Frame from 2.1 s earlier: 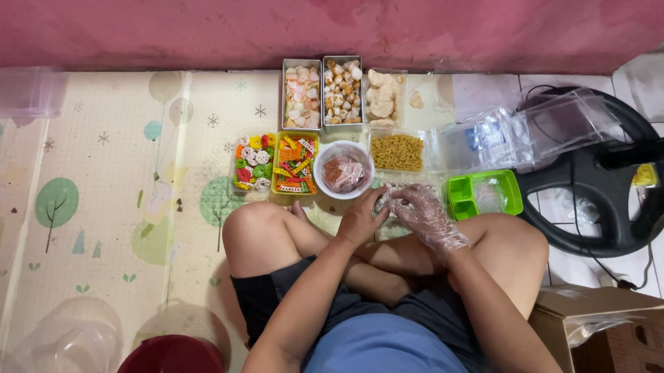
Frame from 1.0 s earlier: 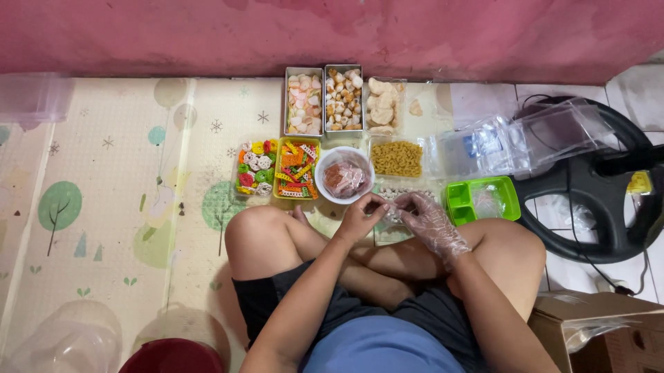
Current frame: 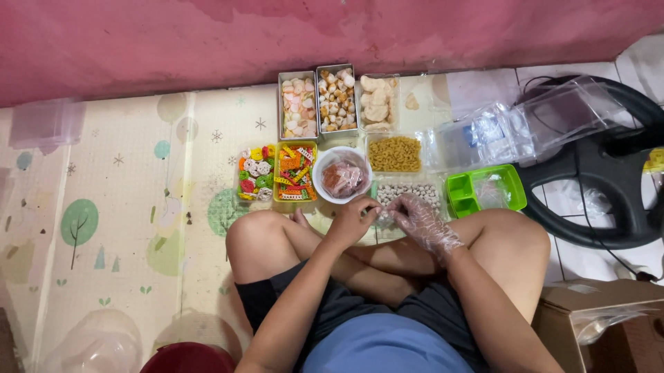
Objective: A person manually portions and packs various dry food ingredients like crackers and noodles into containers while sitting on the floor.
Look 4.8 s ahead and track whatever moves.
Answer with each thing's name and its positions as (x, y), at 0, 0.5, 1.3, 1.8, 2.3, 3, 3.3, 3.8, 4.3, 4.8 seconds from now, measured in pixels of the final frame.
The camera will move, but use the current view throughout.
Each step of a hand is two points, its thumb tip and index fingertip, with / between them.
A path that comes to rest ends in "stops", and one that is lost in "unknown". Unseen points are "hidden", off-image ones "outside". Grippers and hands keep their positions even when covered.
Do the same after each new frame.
small clear bag of white round snacks: (384, 218) (377, 219) (360, 218) (359, 218) (358, 217) (361, 219) (361, 220) hidden hidden hidden
small clear bag for yellow macaroni: hidden hidden hidden (492, 194) (490, 193) (486, 193) (500, 182) (415, 194) (378, 206) (383, 211)
left hand: (376, 211)/(379, 209) (370, 218)/(370, 216) (357, 220)/(354, 221) (361, 220)/(354, 215) (361, 221)/(356, 214) (364, 226)/(359, 217) (366, 222)/(362, 216) (374, 213)/(372, 197) (366, 202)/(363, 199) (378, 211)/(376, 207)
right hand: (391, 215)/(392, 212) (387, 219)/(388, 214) (455, 169)/(455, 167) (498, 202)/(499, 186) (489, 195)/(488, 179) (489, 191)/(493, 188) (505, 177)/(510, 171) (419, 195)/(419, 187) (383, 210)/(386, 200) (384, 207)/(387, 195)

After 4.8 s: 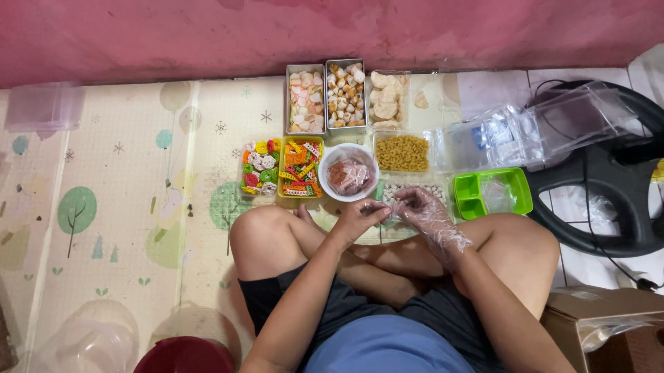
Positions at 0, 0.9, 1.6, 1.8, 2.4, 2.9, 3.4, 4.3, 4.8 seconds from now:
right hand: (394, 207)/(397, 195) (388, 211)/(391, 209) (392, 213)/(396, 210) (390, 216)/(390, 211) (385, 221)/(387, 211) (389, 215)/(388, 210) (388, 219)/(387, 212) (392, 214)/(393, 210) (386, 229)/(389, 220)

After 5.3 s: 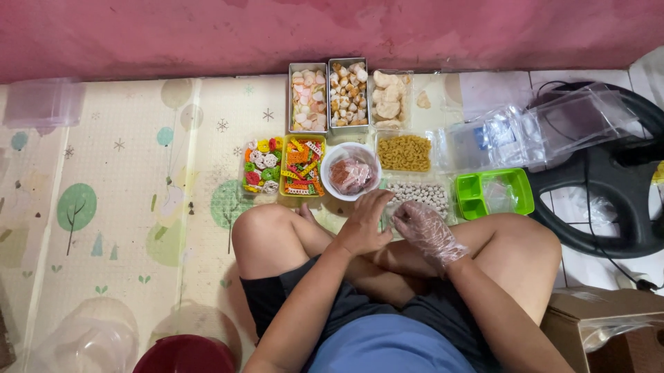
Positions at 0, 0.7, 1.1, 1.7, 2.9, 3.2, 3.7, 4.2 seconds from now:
small clear bag for yellow macaroni: (391, 213) (388, 214) (391, 217) (388, 213) (380, 208) (355, 194) (340, 192) (341, 195)
left hand: (387, 229)/(393, 194) (394, 228)/(394, 200) (397, 231)/(397, 205) (396, 228)/(395, 204) (384, 214)/(380, 197) (367, 198)/(360, 181) (350, 201)/(341, 185) (353, 202)/(345, 185)
right hand: (394, 221)/(401, 217) (390, 220)/(396, 220) (389, 220)/(394, 225) (396, 216)/(395, 217) (391, 206)/(389, 201) (404, 167)/(410, 154) (386, 167)/(392, 151) (399, 159)/(401, 151)

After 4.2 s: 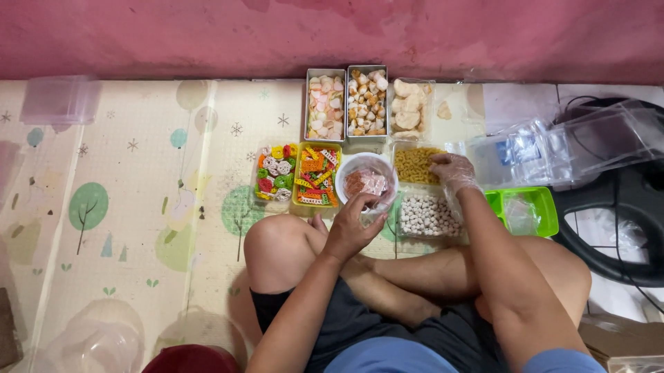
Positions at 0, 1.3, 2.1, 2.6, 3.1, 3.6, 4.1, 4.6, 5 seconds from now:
small clear bag for yellow macaroni: (373, 209) (434, 163) (435, 162) (434, 162) (434, 162) (404, 156) (399, 161) (410, 162) (423, 160)
left hand: (386, 217)/(378, 199) (438, 171)/(435, 152) (439, 167)/(435, 150) (438, 168)/(434, 151) (439, 169)/(435, 150) (414, 162)/(405, 144) (408, 169)/(400, 149) (415, 170)/(411, 151) (427, 168)/(423, 149)
right hand: (428, 171)/(430, 163) (449, 166)/(448, 149) (446, 165)/(442, 149) (447, 159)/(444, 146) (453, 152)/(445, 142) (433, 174)/(429, 163) (430, 175)/(428, 171) (435, 162)/(438, 150) (432, 162)/(434, 150)

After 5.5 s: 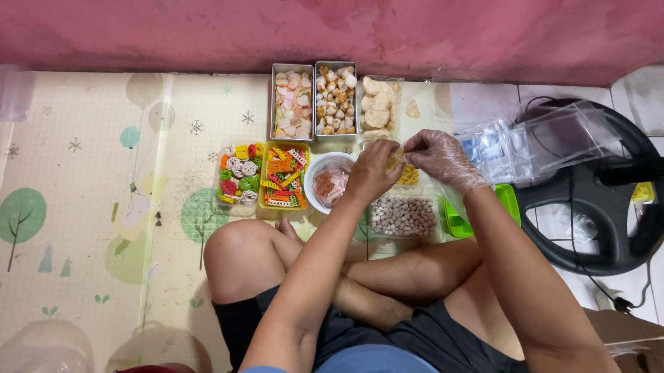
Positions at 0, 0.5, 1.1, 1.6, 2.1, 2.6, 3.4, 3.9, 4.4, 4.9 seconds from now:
small clear bag for yellow macaroni: (395, 160) (396, 159) (372, 150) (361, 153) (384, 160) (391, 161) (388, 190) (371, 215) (358, 225) (362, 229)
left hand: (400, 166)/(398, 146) (400, 168)/(397, 148) (386, 148)/(373, 133) (375, 153)/(362, 137) (389, 168)/(381, 150) (398, 167)/(390, 150) (382, 182)/(383, 175) (367, 212)/(367, 209) (359, 225)/(358, 225) (362, 223)/(359, 223)
right hand: (411, 157)/(407, 148) (409, 155)/(403, 145) (406, 167)/(409, 161) (401, 173)/(403, 170) (403, 154)/(407, 143) (402, 155)/(404, 146) (403, 180)/(402, 179) (387, 219)/(387, 202) (412, 211)/(413, 199) (420, 203)/(418, 193)

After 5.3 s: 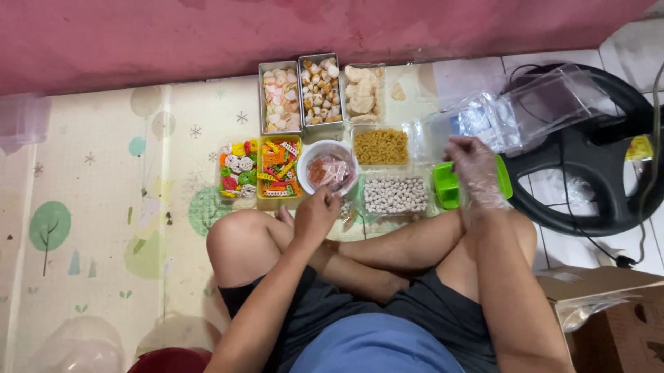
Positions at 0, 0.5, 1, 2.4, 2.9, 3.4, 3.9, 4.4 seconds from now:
larger clear plastic pouch: hidden hidden (486, 127) (483, 119) (483, 117) (493, 106) (391, 155) (362, 193)
left hand: (337, 200)/(330, 205) (310, 182)/(306, 190) (303, 186)/(296, 173) (310, 188)/(307, 185) (310, 192)/(310, 188) (311, 192)/(310, 189) (297, 171)/(296, 161) (326, 181)/(329, 174)
right hand: (446, 146)/(450, 140) (490, 163)/(502, 162) (530, 146)/(536, 148) (472, 129)/(480, 118) (485, 122)/(487, 124) (504, 108)/(500, 104) (421, 142)/(421, 133) (363, 188)/(366, 180)

